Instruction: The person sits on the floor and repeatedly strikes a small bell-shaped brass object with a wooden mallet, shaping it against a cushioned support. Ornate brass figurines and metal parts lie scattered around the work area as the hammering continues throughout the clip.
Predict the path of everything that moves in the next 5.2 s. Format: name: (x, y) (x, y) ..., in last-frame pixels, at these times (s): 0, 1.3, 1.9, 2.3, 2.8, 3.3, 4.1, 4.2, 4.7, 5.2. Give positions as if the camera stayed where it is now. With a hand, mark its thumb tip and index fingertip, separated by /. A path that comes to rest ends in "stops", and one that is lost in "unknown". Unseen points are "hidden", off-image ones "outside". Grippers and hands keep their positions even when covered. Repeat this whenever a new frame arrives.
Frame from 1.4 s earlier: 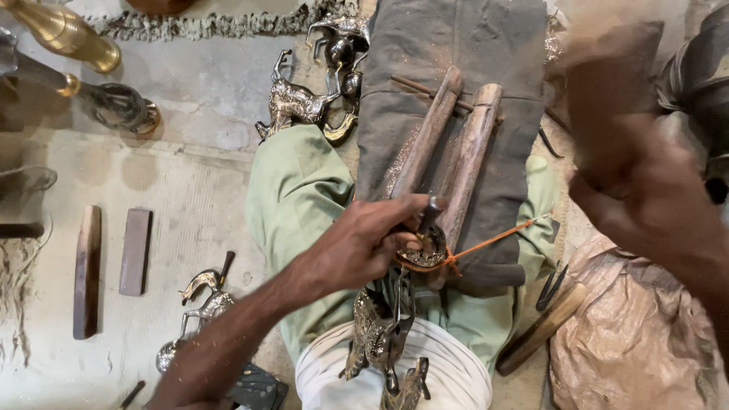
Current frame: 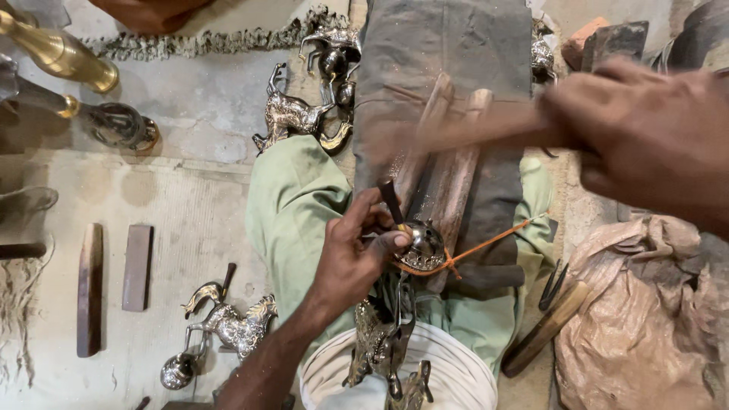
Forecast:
long wooden mallet stick: (530, 123) (542, 167) (514, 118) (503, 100) (523, 126) (560, 175) (504, 100) (505, 130) (493, 119) (517, 124)
small dark metal chisel: (393, 207) (408, 215) (393, 208) (387, 200) (406, 201) (417, 221) (386, 201) (386, 204) (392, 196) (416, 198)
left hand: (408, 237)/(395, 196) (407, 236)/(415, 213) (395, 239)/(394, 199) (397, 230)/(393, 193) (400, 230)/(408, 179) (408, 239)/(436, 206) (389, 234)/(387, 182) (394, 236)/(394, 202) (396, 226)/(396, 181) (401, 231)/(426, 182)
right hand: (576, 146)/(559, 97) (604, 183)/(591, 139) (571, 150)/(550, 108) (554, 150)/(537, 91) (585, 164)/(556, 111) (597, 189)/(596, 149) (569, 123)/(545, 100) (584, 125)/(561, 100) (549, 123)/(522, 98) (562, 150)/(537, 99)

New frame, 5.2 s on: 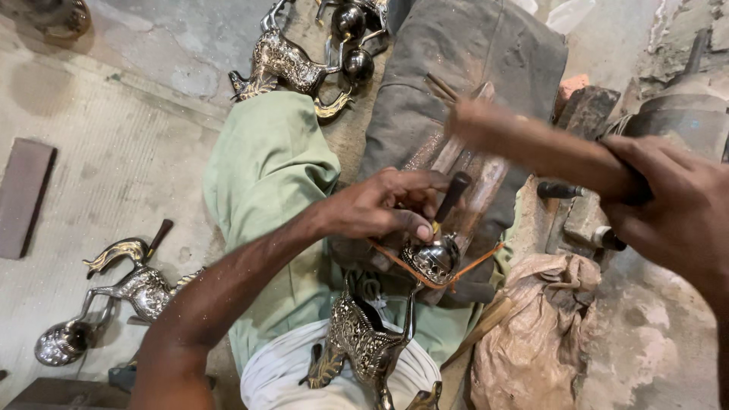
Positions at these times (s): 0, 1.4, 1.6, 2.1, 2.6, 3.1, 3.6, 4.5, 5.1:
long wooden mallet stick: (569, 158) (537, 75) (536, 121) (556, 84) (542, 132) (575, 113) (532, 96) (540, 198) (563, 218)
small dark metal chisel: (448, 204) (416, 188) (413, 188) (418, 179) (435, 183) (431, 189) (409, 183) (441, 196) (462, 204)
left hand: (426, 235)/(459, 189) (421, 228)/(423, 188) (420, 230)/(417, 186) (424, 217)/(427, 182) (431, 224)/(455, 185) (421, 223)/(445, 172) (415, 220)/(418, 183) (445, 243)/(443, 189) (464, 258)/(455, 180)
right hand: (604, 196)/(604, 141) (586, 141)/(568, 98) (594, 148)/(574, 107) (582, 142)/(581, 101) (592, 163)/(584, 124) (589, 163)/(597, 134) (571, 156)/(565, 115) (507, 244)/(535, 212) (491, 246)/(533, 218)

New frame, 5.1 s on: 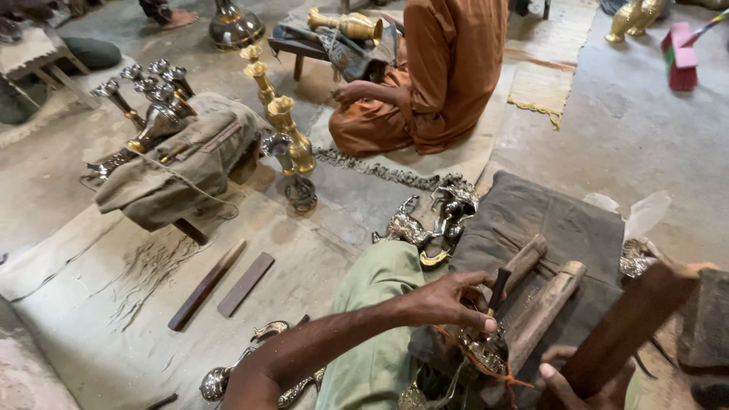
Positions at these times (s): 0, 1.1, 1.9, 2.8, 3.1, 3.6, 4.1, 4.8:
long wooden mallet stick: (615, 339) (596, 393) (602, 406) outside outside outside outside outside
small dark metal chisel: (497, 295) (524, 341) (531, 339) (531, 343) (546, 348) (555, 352) (557, 355) (534, 325)
left hand: (493, 329)/(498, 285) (505, 351)/(550, 340) (503, 358)/(550, 343) (506, 360)/(549, 344) (508, 364)/(552, 345) (508, 376)/(553, 342) (506, 381)/(556, 346) (506, 341)/(549, 323)
right hand: (545, 358)/(586, 339) outside/(615, 396) outside outside outside outside outside outside

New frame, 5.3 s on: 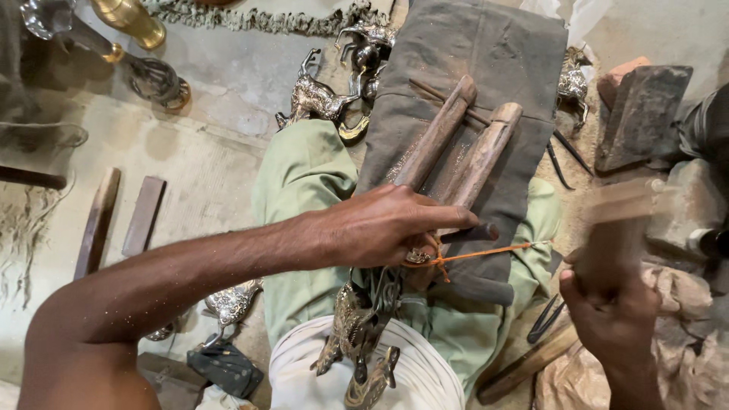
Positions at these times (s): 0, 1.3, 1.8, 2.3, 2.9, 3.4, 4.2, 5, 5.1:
long wooden mallet stick: (613, 251) (574, 256) (633, 267) (592, 266) (685, 290) (702, 283) (634, 276) (606, 189) (687, 180)
small dark metal chisel: (469, 235) (460, 233) (464, 235) (457, 229) (453, 232) (452, 228) (452, 231) (434, 202) (436, 203)
left hand: (420, 251)/(473, 219) (432, 254)/(469, 223) (431, 254)/(473, 227) (427, 243)/(471, 222) (422, 241)/(463, 226) (421, 239)/(463, 220) (422, 240)/(468, 224) (410, 232)/(449, 185) (412, 233)/(449, 186)
right hand: (564, 275)/(593, 259) (594, 260)/(606, 245) (594, 283)/(622, 271) (573, 298)/(624, 259) (600, 298)/(622, 283) (605, 290)/(632, 282) (591, 303)/(645, 263) (626, 225)/(638, 179) (616, 203)/(641, 181)

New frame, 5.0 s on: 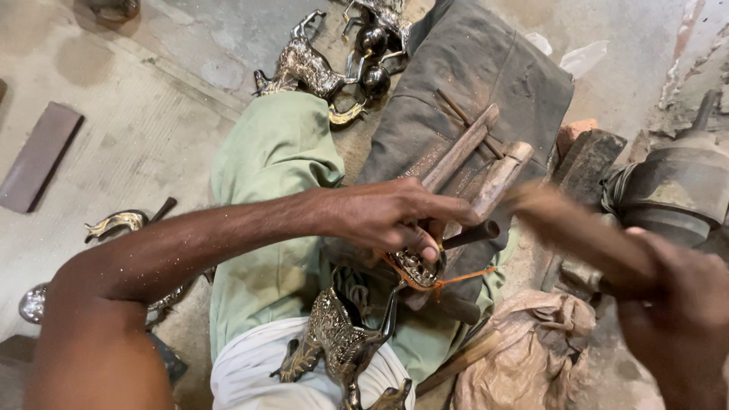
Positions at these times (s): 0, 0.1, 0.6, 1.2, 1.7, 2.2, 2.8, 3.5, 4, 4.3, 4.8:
long wooden mallet stick: (604, 251) (678, 263) (596, 251) (581, 257) (576, 208) (587, 211) (601, 211) (562, 263) (566, 289) (563, 304) (675, 314)
small dark metal chisel: (467, 237) (469, 239) (467, 239) (461, 236) (451, 215) (452, 212) (451, 213) (444, 259) (460, 290) (452, 295) (462, 287)
left hand: (437, 262)/(483, 222) (439, 264)/(485, 223) (437, 263)/(483, 226) (429, 260)/(471, 230) (429, 246)/(461, 194) (428, 244)/(462, 193) (428, 246)/(463, 194) (437, 280)/(449, 246) (416, 291)/(484, 281) (411, 292)/(485, 284) (428, 284)/(478, 274)
right hand: (610, 284)/(638, 251) (611, 266)/(639, 253) (612, 272)/(643, 248) (622, 281)/(636, 247) (617, 237)/(625, 205) (626, 242)/(636, 213) (612, 253)/(628, 207) (572, 297)/(608, 267) (601, 301)/(622, 283) (586, 301)/(600, 297) (617, 319)/(667, 304)

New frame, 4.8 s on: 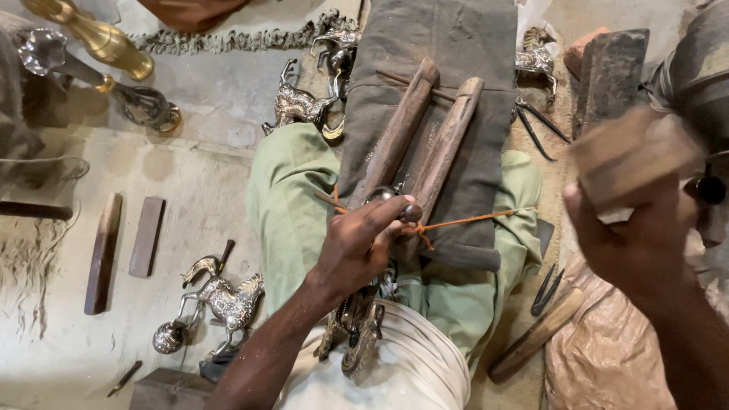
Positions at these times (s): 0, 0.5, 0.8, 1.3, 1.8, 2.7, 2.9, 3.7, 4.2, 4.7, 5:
long wooden mallet stick: (632, 165) (549, 185) (552, 185) (552, 178) (544, 177) (553, 129) (522, 151) (516, 148) (509, 137) (516, 163) (504, 165)
small dark metal chisel: (409, 215) (407, 214) (407, 213) (409, 216) (381, 209) (375, 209) (373, 207) (373, 211) (372, 213) (363, 204) (358, 198)
left hand: (387, 225)/(407, 195) (385, 225)/(402, 195) (380, 227)/(403, 194) (381, 230)/(406, 195) (383, 221)/(382, 189) (382, 219)/(372, 190) (384, 219)/(371, 187) (376, 221)/(369, 196) (380, 220)/(375, 196) (379, 222)/(379, 197) (371, 211)/(349, 172)
right hand: (579, 196)/(619, 158) (601, 168)/(598, 159) (586, 171)/(584, 141) (583, 184)/(586, 144) (587, 174)/(575, 142) (553, 156)/(583, 104) (547, 147)/(559, 110) (544, 146)/(549, 119) (537, 136)/(550, 84) (548, 164)/(535, 132) (540, 184)/(541, 142)

